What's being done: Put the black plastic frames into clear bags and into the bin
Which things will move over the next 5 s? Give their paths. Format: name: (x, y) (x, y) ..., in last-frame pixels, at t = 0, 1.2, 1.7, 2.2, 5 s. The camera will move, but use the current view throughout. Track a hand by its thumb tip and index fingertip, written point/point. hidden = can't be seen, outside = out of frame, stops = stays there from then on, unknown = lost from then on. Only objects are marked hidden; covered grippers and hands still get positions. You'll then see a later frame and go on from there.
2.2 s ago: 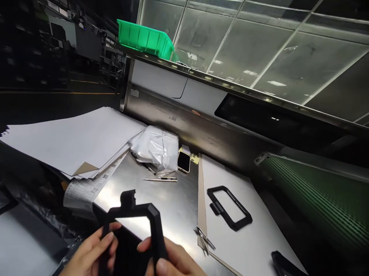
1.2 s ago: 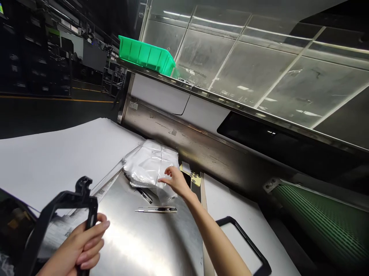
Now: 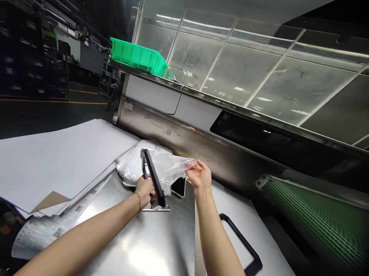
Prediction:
black plastic frame: (153, 179) (139, 242) outside hidden hidden
clear plastic bag: (172, 167) (160, 203) outside outside hidden
left hand: (154, 173)/(154, 176) (144, 206)/(141, 190) outside outside unknown
right hand: (193, 156)/(191, 161) (158, 231)/(151, 227) outside unknown

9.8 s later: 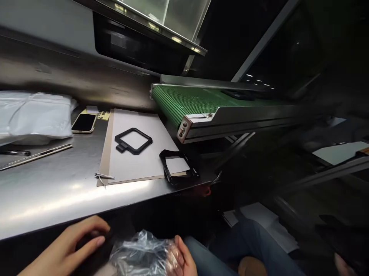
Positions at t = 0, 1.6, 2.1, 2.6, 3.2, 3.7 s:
clear plastic bag: (144, 255) (98, 248) (61, 267) outside outside outside
black plastic frame: (179, 167) hidden outside outside outside outside
right hand: (174, 236)/(176, 259) (125, 227)/(129, 244) (88, 227)/(83, 238) outside outside outside

